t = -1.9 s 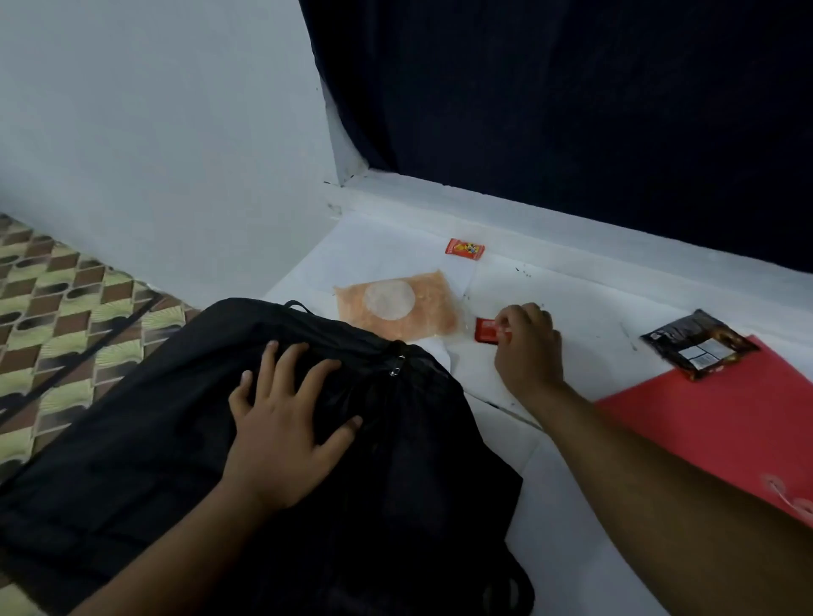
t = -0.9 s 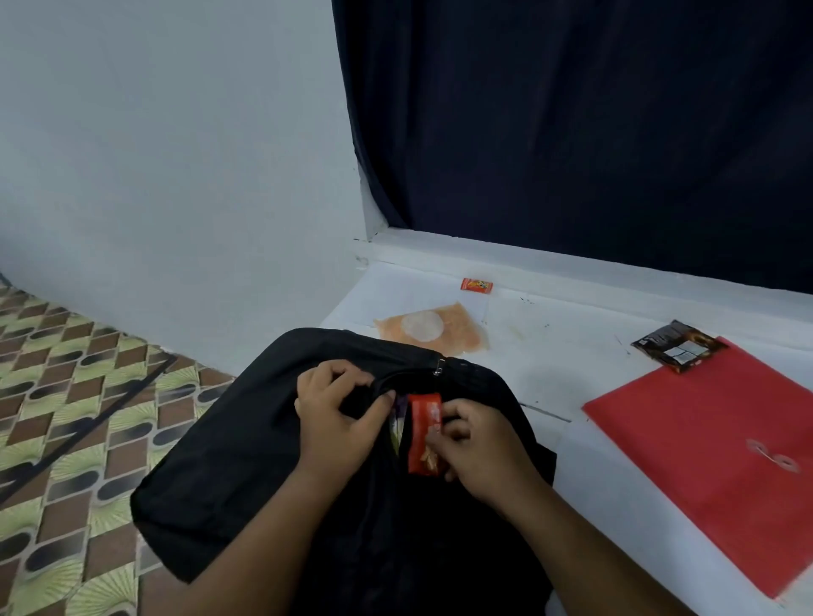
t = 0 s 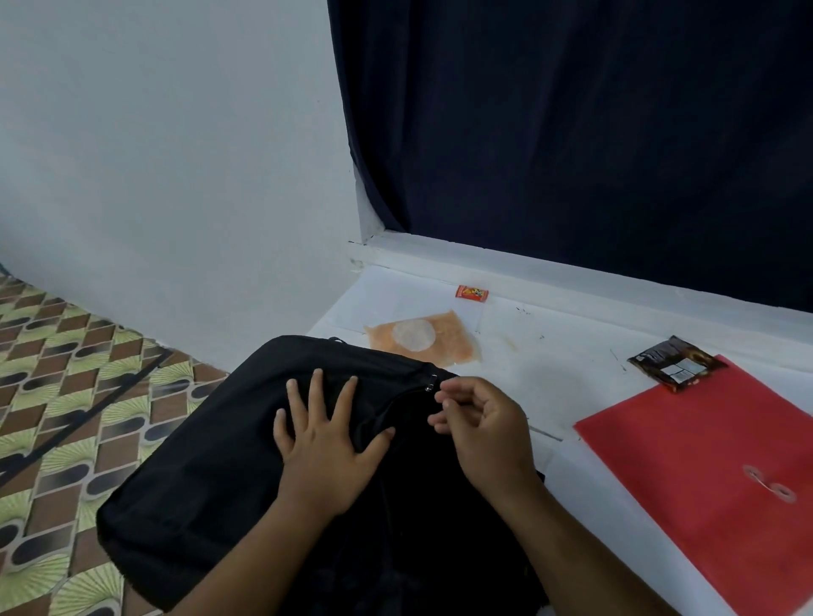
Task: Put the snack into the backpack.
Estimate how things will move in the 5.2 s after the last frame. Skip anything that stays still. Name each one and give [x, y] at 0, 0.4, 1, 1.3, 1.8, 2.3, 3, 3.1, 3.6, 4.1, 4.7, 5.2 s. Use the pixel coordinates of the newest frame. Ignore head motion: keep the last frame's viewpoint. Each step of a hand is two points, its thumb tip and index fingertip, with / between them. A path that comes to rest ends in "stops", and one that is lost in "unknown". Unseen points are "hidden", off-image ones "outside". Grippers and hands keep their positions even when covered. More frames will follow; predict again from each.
small red-orange candy packet: [471, 293] [471, 293] [464, 304] [473, 299] [439, 385] [377, 434] hidden hidden hidden hidden hidden hidden
dark brown Siip snack packet: [676, 363] [676, 363] [676, 363] [676, 363] [676, 363] [676, 363] [676, 363] [676, 363] [676, 363] [676, 363] [643, 383] [571, 415]
black backpack: [330, 476] [330, 476] [330, 476] [330, 476] [330, 476] [331, 478] [304, 482] [304, 479] [339, 503] stops
left hand: [387, 426]/[351, 372] [388, 415]/[357, 371] [387, 415]/[360, 376] [386, 415]/[360, 376] [379, 411]/[359, 371] [362, 404]/[365, 391] [391, 458]/[403, 419] [411, 470]/[420, 425] [500, 523]/[481, 501] [501, 519]/[480, 500] stops
right hand: [449, 400]/[439, 391] [470, 325]/[462, 313] [465, 311]/[469, 295] [482, 301]/[469, 298] [450, 376]/[451, 366] [381, 454]/[380, 426] [489, 520]/[462, 495] [534, 513]/[509, 491] [652, 475]/[636, 448] [665, 409]/[678, 369] [691, 394]/[674, 390] [627, 400]/[620, 399]

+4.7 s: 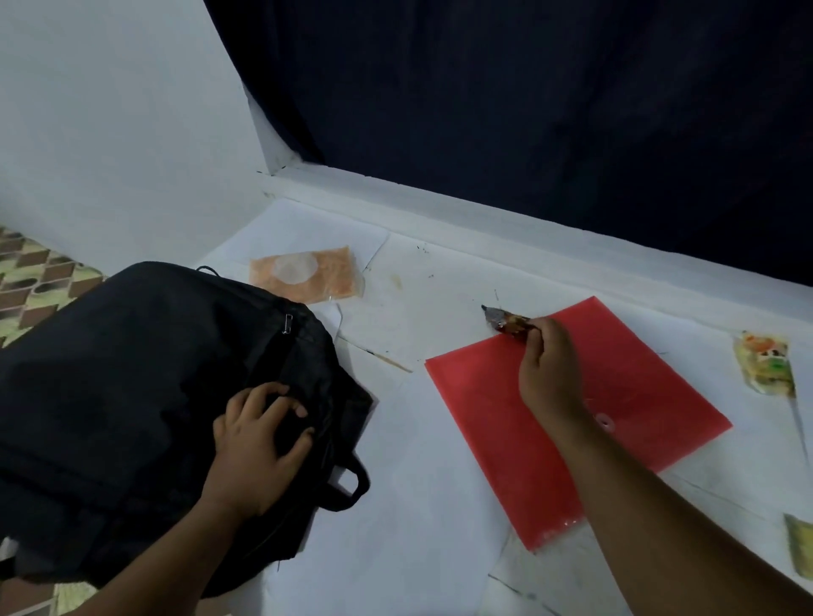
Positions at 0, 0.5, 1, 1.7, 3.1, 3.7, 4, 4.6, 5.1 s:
dark brown Siip snack packet: [511, 323] [417, 348] [336, 376] [229, 388] [230, 403] hidden hidden hidden hidden
yellow and orange snack pouch: outside outside outside outside outside outside outside [732, 609] [636, 554]
black backpack: [171, 425] [171, 425] [146, 427] [52, 425] [19, 419] [226, 480] stops
left hand: [309, 435]/[303, 420] [306, 435]/[305, 421] [198, 386]/[201, 351] [103, 327]/[105, 333] [136, 340]/[125, 364] [369, 473]/[379, 441] [441, 542]/[441, 514] [448, 541]/[443, 509] [408, 522]/[425, 492]
right hand: [533, 330]/[522, 327] [438, 329]/[449, 331] [322, 365]/[333, 348] [195, 349]/[212, 348] [199, 404]/[184, 384] [427, 474]/[403, 459] [614, 577]/[604, 547] outside/[718, 590] [674, 541]/[678, 526]

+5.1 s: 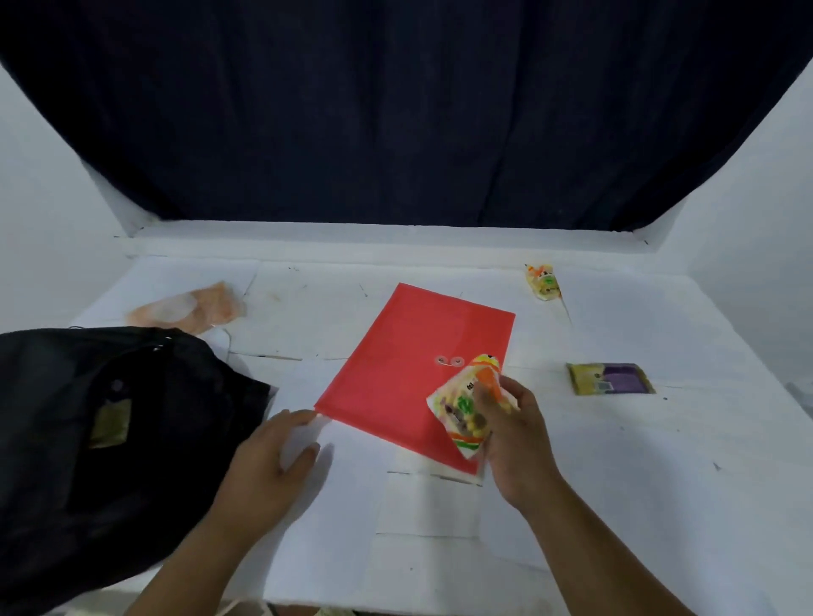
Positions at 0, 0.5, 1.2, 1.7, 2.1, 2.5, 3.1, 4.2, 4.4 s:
yellow and orange snack pouch: [467, 405] [299, 418] [85, 408] [72, 404] [94, 406] [94, 419] [84, 431] stops
clear bag of orange snacks: [185, 310] [185, 310] [185, 310] [185, 310] [185, 310] [185, 310] [185, 310] [151, 312] [157, 293]
black backpack: [108, 451] [6, 469] outside outside outside outside outside outside outside
left hand: [312, 450]/[317, 419] [119, 433]/[56, 399] outside outside outside outside [7, 391]/[30, 407] stops
right hand: [476, 381]/[486, 378] [285, 406]/[300, 387] [69, 402]/[75, 390] [36, 388]/[73, 371] [64, 418]/[78, 397] [78, 418]/[63, 409] [156, 308]/[141, 295] [158, 316]/[172, 297] [161, 292]/[159, 270]

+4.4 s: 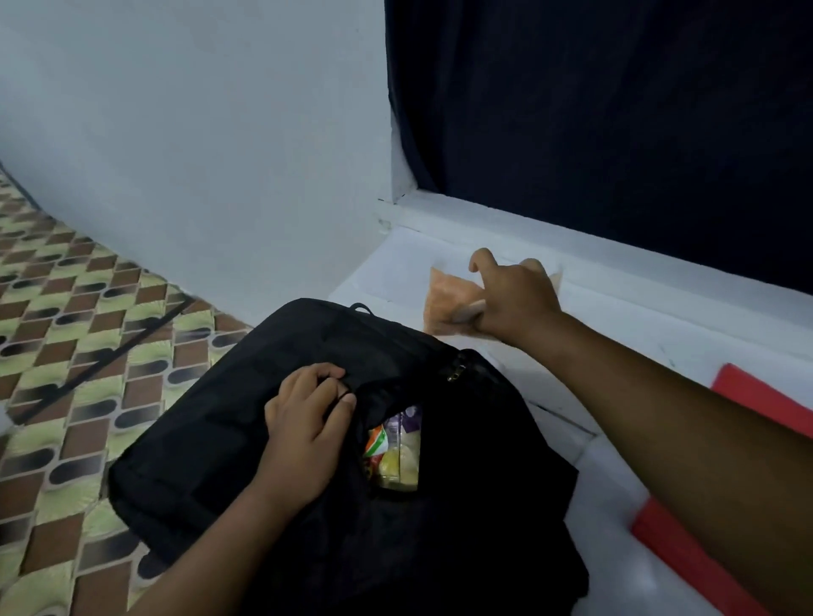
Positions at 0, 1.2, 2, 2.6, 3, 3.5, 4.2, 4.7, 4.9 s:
clear bag of orange snacks: [467, 305] [499, 518] [432, 453] [429, 422] [402, 433] [413, 463] hidden hidden hidden
black backpack: [349, 464] [343, 473] [351, 495] [355, 484] [354, 479] [348, 465] [480, 472] stops
left hand: [348, 395]/[351, 409] [361, 405]/[364, 412] [378, 417]/[376, 442] [382, 476]/[374, 451] [372, 397]/[368, 422] [410, 413]/[391, 434] outside outside outside
right hand: [474, 306]/[478, 279] [506, 454]/[477, 444] [437, 408]/[429, 392] [441, 381]/[456, 363] [418, 428]/[406, 427] [431, 445]/[429, 428] outside outside outside

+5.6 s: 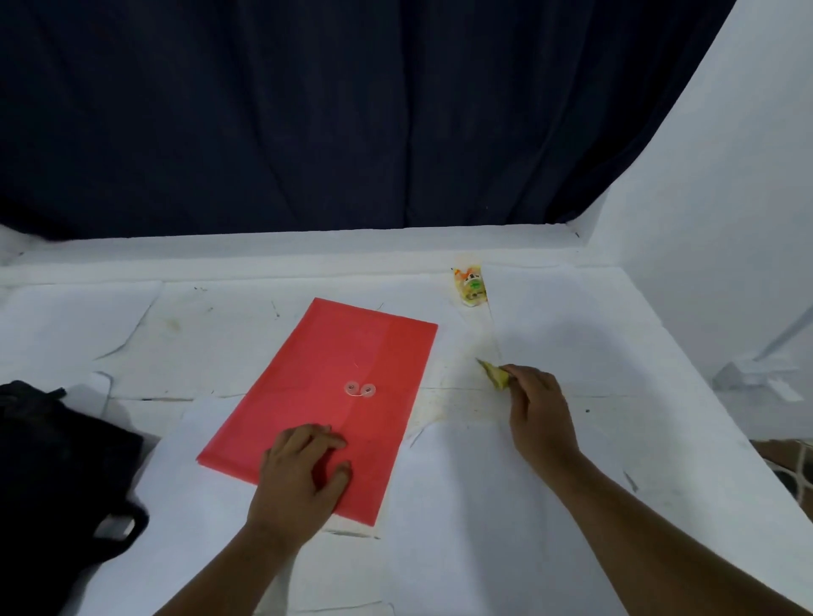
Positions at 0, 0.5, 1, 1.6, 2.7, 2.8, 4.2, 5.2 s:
purple and yellow cake packet: [497, 373] [451, 354] [209, 425] outside outside outside hidden hidden
yellow and orange snack pouch: [470, 285] [470, 285] [470, 285] [470, 285] [470, 285] [470, 285] [470, 285] [420, 303]
black backpack: [57, 495] [57, 495] outside outside outside outside [15, 531] [15, 531]
left hand: [344, 464]/[344, 450] [319, 435]/[331, 421] [4, 447]/outside outside outside outside [334, 432]/[319, 415] [336, 430]/[320, 416]
right hand: [517, 383]/[504, 372] [465, 336]/[448, 345] [192, 400]/[189, 409] outside outside outside [449, 335]/[449, 315] [433, 288]/[419, 286]

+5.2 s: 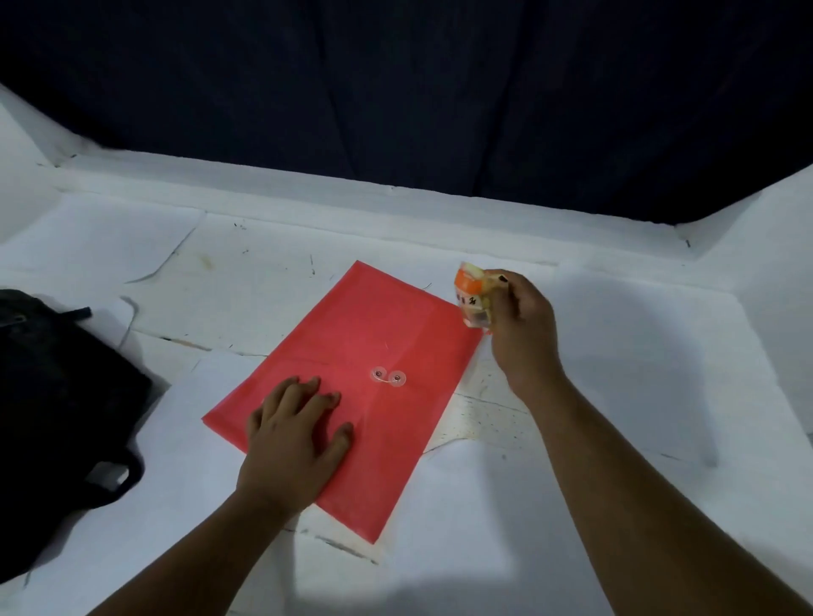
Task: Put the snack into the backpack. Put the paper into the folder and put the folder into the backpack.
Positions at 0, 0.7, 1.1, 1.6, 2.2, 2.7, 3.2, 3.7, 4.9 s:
yellow and orange snack pouch: [475, 296] [319, 404] [33, 407] outside outside hidden hidden hidden hidden
black backpack: [57, 419] [57, 419] [16, 439] [72, 441] [72, 428] [39, 422] [135, 393] [135, 393] hidden
white paper sheet: [533, 546] [533, 546] [533, 546] [533, 546] [533, 546] [533, 546] [533, 546] [533, 546] [547, 518]
left hand: [350, 425]/[337, 400] [200, 386]/[213, 373] outside outside outside outside [254, 423]/[252, 439] [452, 484]/[438, 448] [463, 422]/[461, 408]
right hand: [497, 285]/[480, 278] [317, 383]/[315, 375] [29, 409]/[62, 366] outside outside [50, 398]/[1, 381] [341, 442]/[320, 424] [594, 556]/[631, 510] [646, 448]/[640, 457]

